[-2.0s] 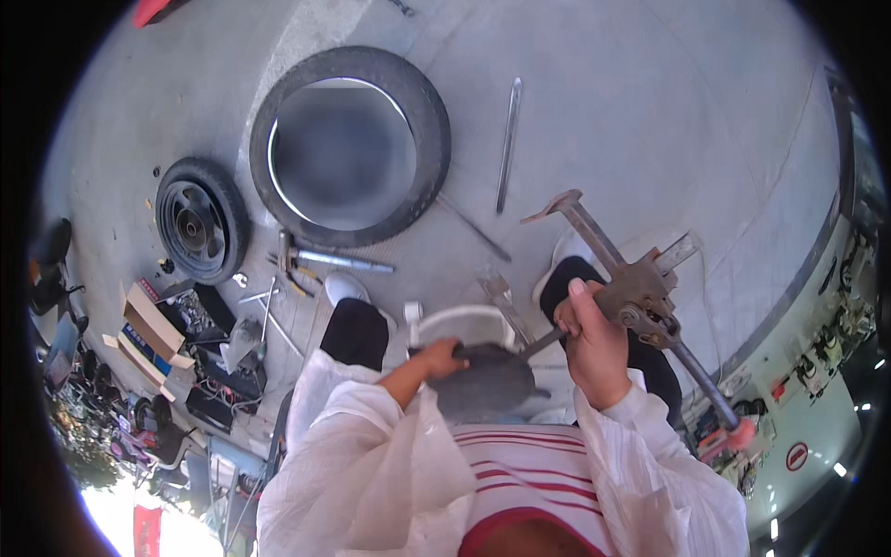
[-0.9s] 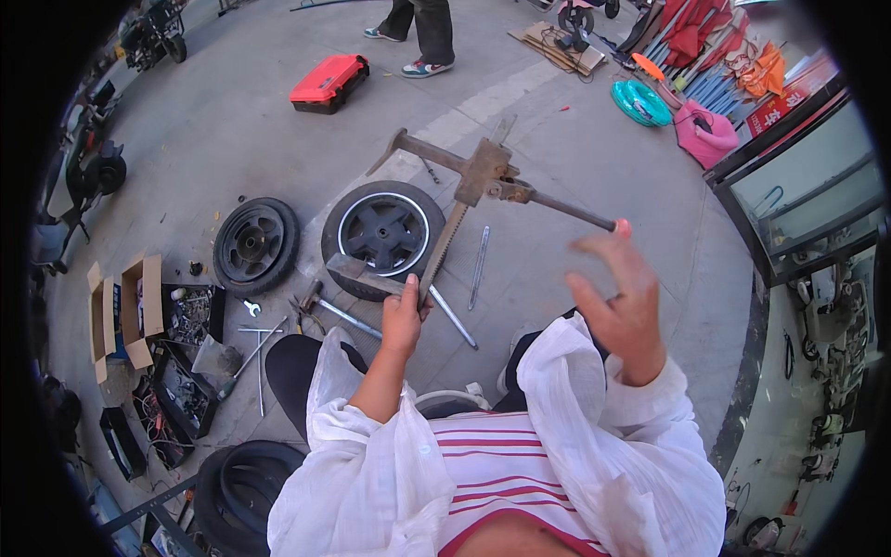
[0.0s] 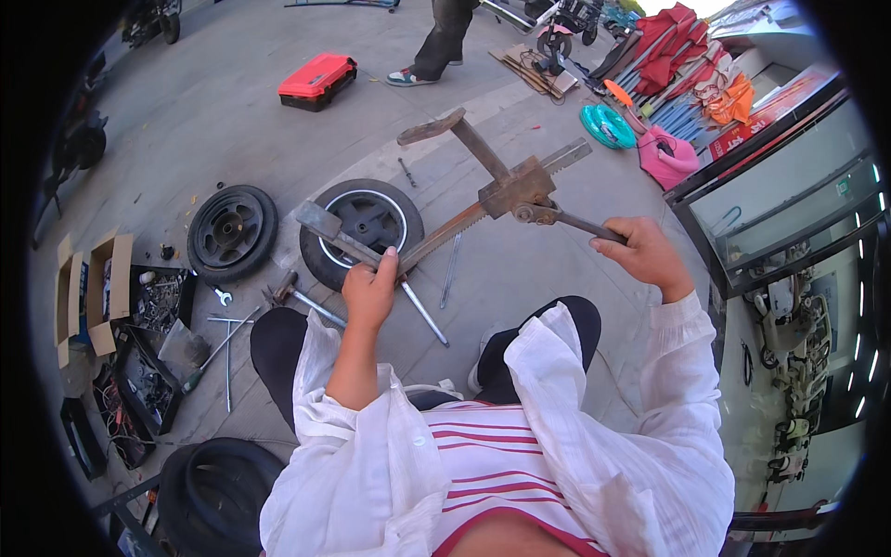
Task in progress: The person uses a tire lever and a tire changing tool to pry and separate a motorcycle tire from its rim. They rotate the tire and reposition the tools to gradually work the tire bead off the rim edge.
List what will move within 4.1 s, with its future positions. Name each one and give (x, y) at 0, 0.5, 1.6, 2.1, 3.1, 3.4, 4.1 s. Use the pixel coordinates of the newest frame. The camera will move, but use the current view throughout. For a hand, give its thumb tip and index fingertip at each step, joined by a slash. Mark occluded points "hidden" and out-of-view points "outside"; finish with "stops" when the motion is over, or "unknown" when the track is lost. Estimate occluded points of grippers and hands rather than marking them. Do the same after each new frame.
rusty metal tire bead breaker tool: (517, 192) (519, 199) (510, 197) (500, 203) (437, 287) (434, 279) (427, 265)
left hand: (391, 251)/(397, 276) (400, 256)/(400, 282) (418, 267)/(428, 299) (417, 272)/(426, 300) (408, 312)/(422, 322) (339, 299)/(357, 307) (352, 258)/(363, 267)
right hand: (600, 244)/(609, 245) (599, 231)/(622, 229) (551, 293)/(562, 318) (508, 304)/(513, 328) (462, 320)/(475, 338) (462, 322)/(474, 338) (454, 310)/(466, 327)

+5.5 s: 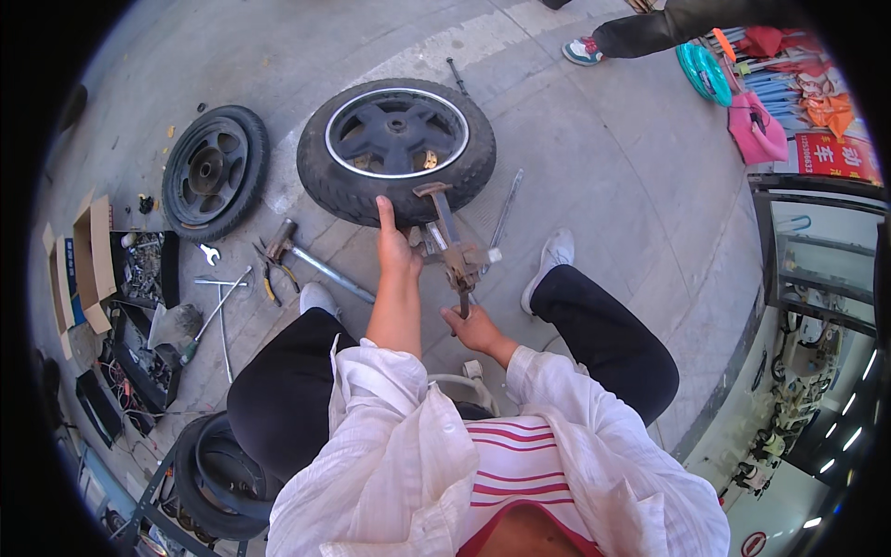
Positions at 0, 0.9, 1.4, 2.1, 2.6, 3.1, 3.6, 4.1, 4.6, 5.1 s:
rusty metal tire bead breaker tool: (459, 262) (453, 244) (449, 247) (451, 253) (457, 254) (447, 251) (446, 255) stops
right hand: (442, 309)/(454, 328) (448, 320)/(460, 322) (460, 344)/(472, 362) (467, 341)/(478, 344) (469, 345)/(480, 346) (460, 335)/(474, 337) (456, 342)/(471, 352) (446, 327)/(452, 338) (442, 319)/(446, 334) (445, 326)/(446, 335)

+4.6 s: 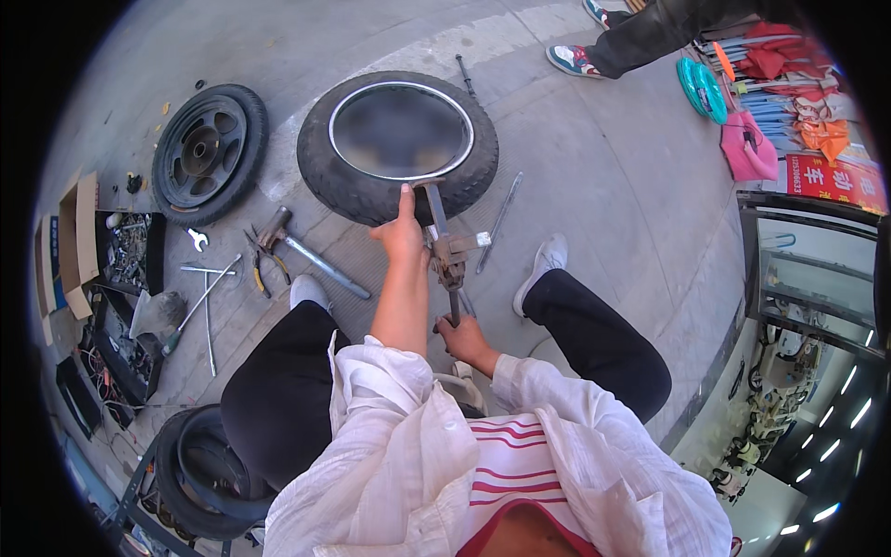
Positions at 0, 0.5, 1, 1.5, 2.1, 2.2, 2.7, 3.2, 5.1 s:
left hand: (406, 186)/(382, 217) (407, 187)/(383, 219) (408, 188)/(386, 216) (381, 199)/(382, 215) (390, 192)/(397, 197) (387, 192)/(394, 196) (387, 196)/(395, 202) (384, 196)/(395, 202) (393, 197)/(403, 204)
right hand: (437, 319)/(440, 334) (440, 326)/(440, 334) (454, 345)/(452, 360) (452, 330)/(451, 345) (460, 346)/(462, 364) (459, 346)/(459, 366) (452, 345)/(457, 363) (448, 338)/(450, 354) (472, 338)/(475, 350)

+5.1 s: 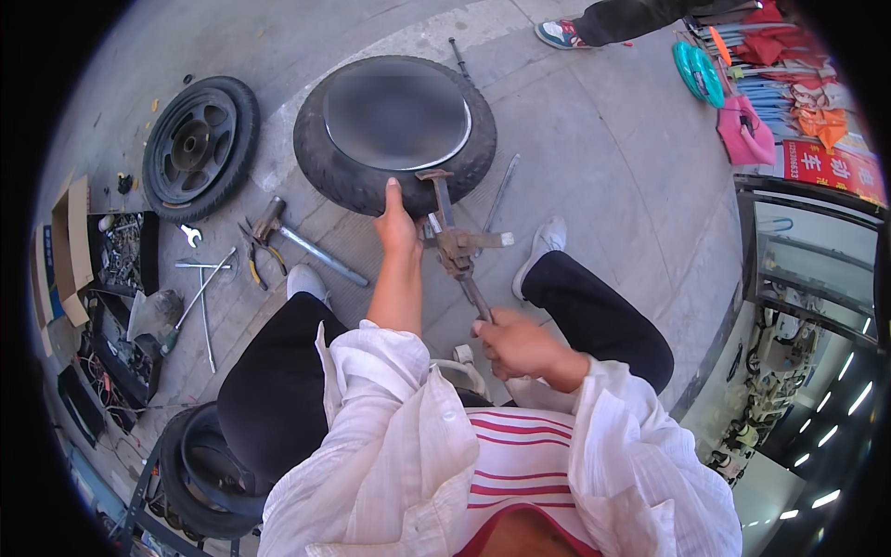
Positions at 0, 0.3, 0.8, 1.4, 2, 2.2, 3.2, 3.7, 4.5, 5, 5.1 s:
rusty metal tire bead breaker tool: (455, 249) (455, 248) (441, 247) (448, 247) (446, 253) (444, 254) (434, 237) (437, 246) (436, 238) (433, 242) (434, 251)
left hand: (392, 180)/(401, 187) (392, 182)/(401, 185) (389, 182)/(400, 188) (385, 179)/(399, 185) (366, 197)/(390, 181) (369, 195)/(391, 181) (456, 264)/(454, 283) (461, 282)/(454, 303) (453, 266)/(450, 286) (454, 275)/(446, 290) (455, 275)/(437, 294)
right hand: (476, 323)/(479, 335) (472, 324)/(478, 339) (443, 327)/(451, 342) (458, 319)/(457, 341) (454, 333)/(454, 347) (451, 335)/(451, 349) (442, 322)/(439, 317) (442, 324)/(440, 306) (443, 317)/(441, 303) (441, 320)/(441, 317) (437, 326)/(438, 323)

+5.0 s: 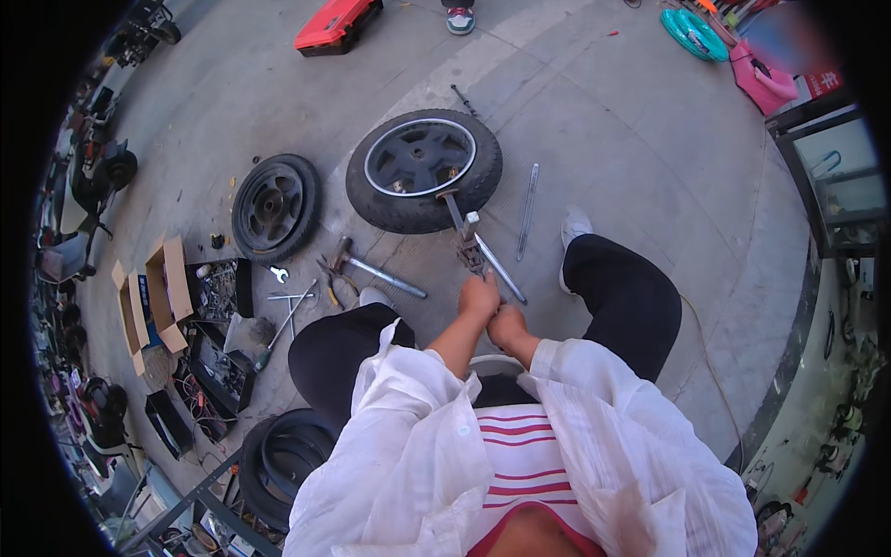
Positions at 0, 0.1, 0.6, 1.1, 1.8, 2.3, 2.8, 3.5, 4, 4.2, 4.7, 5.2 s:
rusty metal tire bead breaker tool: (469, 246) (473, 254) (470, 267) (460, 271) (431, 244) (448, 250) (441, 236) (466, 228) (467, 234) (464, 233) (464, 232) (457, 243)
motorcycle tire on silver-edged rim: (423, 167) (427, 167) (427, 171) (426, 173) (419, 150) (428, 152) (425, 144) (429, 140) (433, 142) (436, 144) stops
left hand: (492, 271)/(490, 287) (492, 271)/(483, 291) (491, 280)/(484, 302) (481, 280)/(476, 296) (466, 249)/(463, 268) (480, 257)/(473, 274) (400, 201)/(388, 195) (434, 170)/(437, 156) (430, 168)/(437, 158) (432, 164)/(436, 155) stops
right hand: (485, 312)/(488, 311) (485, 318)/(488, 317) (478, 329)/(482, 330) (468, 320)/(472, 318) (454, 291)/(456, 291) (458, 296)/(459, 293) (458, 282)/(460, 290) (478, 290)/(483, 301) (477, 291)/(481, 306) (477, 291)/(481, 306) (479, 289)/(480, 300) (472, 286)/(473, 294)

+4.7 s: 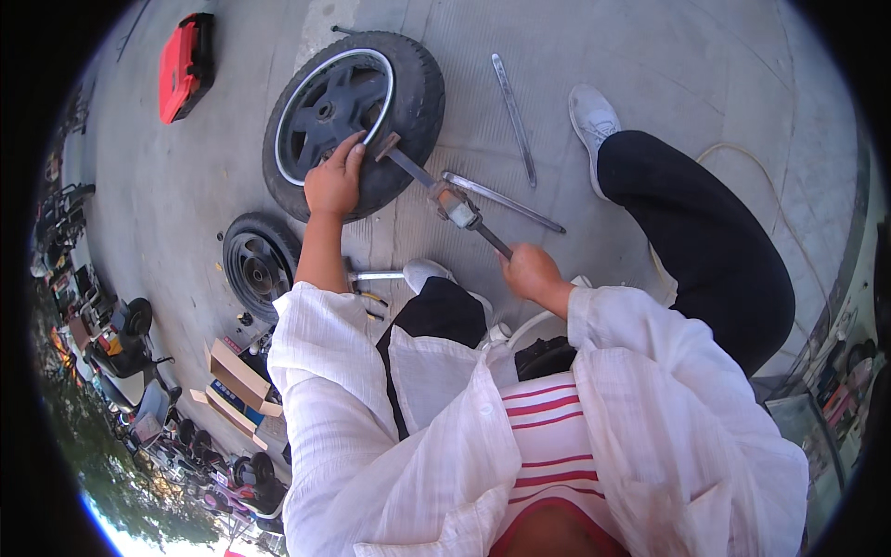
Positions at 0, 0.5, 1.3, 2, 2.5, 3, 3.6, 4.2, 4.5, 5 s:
rusty metal tire bead breaker tool: (451, 203) (453, 211) (460, 207) (457, 218) (456, 214) (484, 208) (472, 220) stops
motorcycle tire on silver-edged rim: (351, 125) (353, 130) (359, 124) (362, 127) (357, 125) (366, 131) stops
flat steel tire lever: (514, 120) (514, 120) (514, 120) (514, 120) (514, 120) (514, 120) (514, 120) (514, 120) (509, 107) (545, 148)
left hand: (363, 153)/(363, 141) (360, 156)/(361, 146) (368, 155)/(365, 145) (367, 158)/(366, 147) (374, 149)/(373, 140) (385, 148)/(381, 141) (370, 165)/(367, 153) (363, 173)/(365, 156) (373, 171)/(374, 155) (372, 165)/(365, 147)
right hand: (501, 261)/(509, 268) (493, 256)/(499, 260) (486, 249)/(491, 249) (489, 259)/(494, 259) (518, 272)/(528, 276) (526, 254)/(532, 260) (511, 261)/(516, 261) (514, 212)/(524, 208) (520, 161)/(530, 154) (535, 164)/(534, 152)

